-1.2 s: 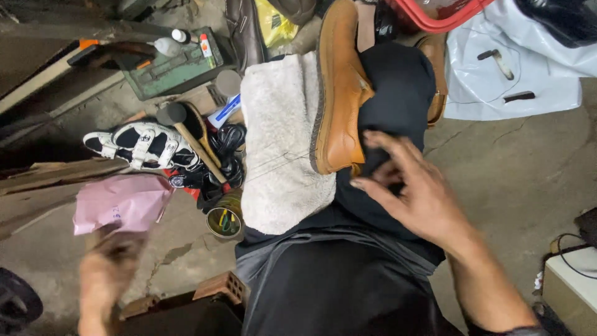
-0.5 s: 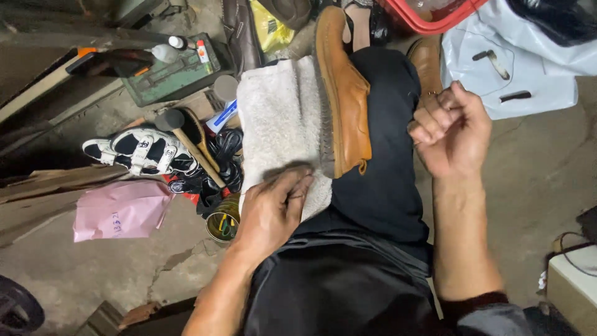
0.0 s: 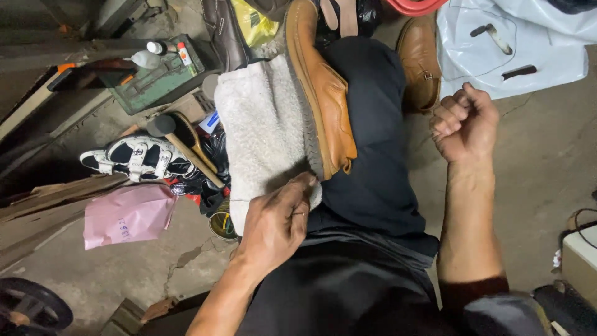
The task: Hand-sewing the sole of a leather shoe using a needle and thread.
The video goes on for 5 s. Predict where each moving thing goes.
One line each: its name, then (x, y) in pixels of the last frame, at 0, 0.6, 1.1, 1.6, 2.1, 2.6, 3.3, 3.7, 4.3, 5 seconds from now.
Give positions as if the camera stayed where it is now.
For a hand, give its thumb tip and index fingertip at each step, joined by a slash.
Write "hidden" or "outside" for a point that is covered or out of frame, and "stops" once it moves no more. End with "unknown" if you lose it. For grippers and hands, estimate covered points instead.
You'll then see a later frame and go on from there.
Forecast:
tan leather shoe: (322, 93) (309, 95) (304, 82) (305, 85) (304, 87) (310, 86) (313, 78) (310, 80) (294, 99) (298, 113)
wooden-handled sewing awl: hidden (232, 217) (252, 189) (256, 189) (255, 183) (270, 165) (281, 152) (270, 151) (217, 180) (244, 171)
dark sewing thread: (284, 181) (269, 191) (258, 179) (260, 172) (261, 168) (266, 182) hidden hidden (238, 197) (248, 186)
left hand: (296, 204)/(312, 183) (247, 221)/(230, 196) (251, 211)/(258, 187) (251, 207)/(262, 184) (243, 207)/(258, 181) (248, 193)/(273, 169) (262, 183)/(287, 152) (270, 169)/(285, 153) (220, 187)/(230, 175) (242, 177)/(244, 181)
right hand: (466, 89)/(468, 108) (297, 188)/(302, 172) (286, 167)/(287, 150) (293, 167)/(293, 149) (290, 167)/(289, 148) (289, 166)/(293, 146) (295, 161)/(295, 146) (294, 162)/(294, 150) (358, 160)/(357, 139) (304, 151)/(295, 149)

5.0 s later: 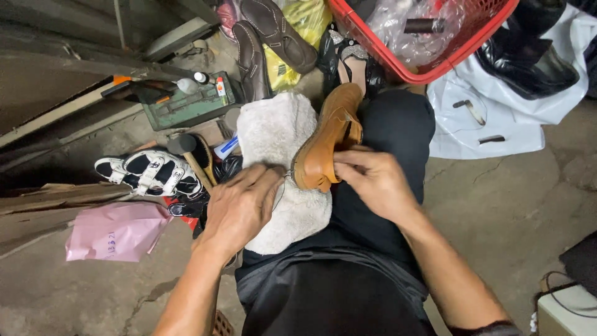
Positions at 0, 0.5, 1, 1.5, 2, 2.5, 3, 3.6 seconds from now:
tan leather shoe: (329, 136) (329, 138) (329, 140) (330, 144) (342, 146) (338, 145) (335, 149) (335, 148)
wooden-handled sewing awl: (283, 175) (285, 176) (290, 177) (187, 221) (256, 192) (293, 198) (261, 227) (300, 216)
dark sewing thread: (281, 190) (282, 192) (275, 192) (268, 192) (290, 192) (310, 167) (300, 211) (301, 195)
left hand: (282, 180)/(280, 185) (282, 178)/(286, 185) (288, 184)/(283, 188) (233, 221)/(198, 228) (287, 188)/(280, 199) (312, 192)/(314, 183) (280, 222)/(295, 224) (318, 210)/(307, 204)
right hand: (333, 166)/(327, 163) (314, 166)/(310, 162) (338, 174)/(327, 174) (349, 169)/(335, 166) (416, 156)/(417, 144) (329, 201)/(356, 160) (311, 205)/(338, 180) (313, 206)/(340, 173)

